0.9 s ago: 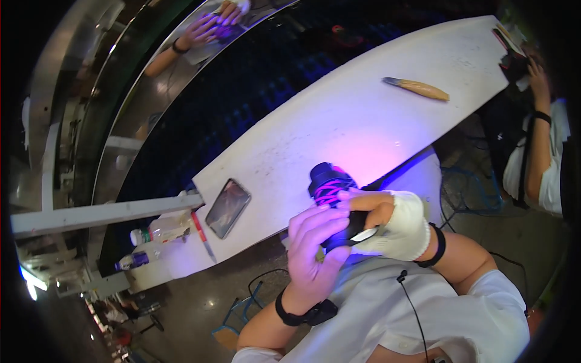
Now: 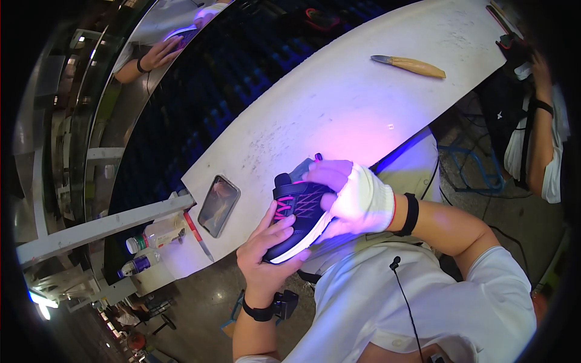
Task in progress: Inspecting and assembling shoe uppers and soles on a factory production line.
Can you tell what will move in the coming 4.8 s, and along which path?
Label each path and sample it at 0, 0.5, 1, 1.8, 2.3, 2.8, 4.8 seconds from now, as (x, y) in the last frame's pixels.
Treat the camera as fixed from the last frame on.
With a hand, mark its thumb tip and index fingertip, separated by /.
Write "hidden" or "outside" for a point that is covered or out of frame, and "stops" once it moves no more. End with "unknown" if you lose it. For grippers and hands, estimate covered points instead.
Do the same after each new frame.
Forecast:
black sneaker with pink laces and white sole: (300, 213) (295, 205) (361, 180) (368, 178) (379, 156) (332, 165) hidden
left hand: (311, 251)/(289, 228) (312, 233)/(270, 200) (363, 214)/(351, 183) (386, 218)/(360, 204) (362, 188)/(349, 144) (356, 194)/(318, 137) (334, 221)/(291, 184)
right hand: (324, 232)/(331, 203) (316, 224)/(320, 214) (378, 247)/(373, 188) (381, 228)/(391, 197) (422, 151)/(406, 136) (331, 185)/(316, 139) unknown

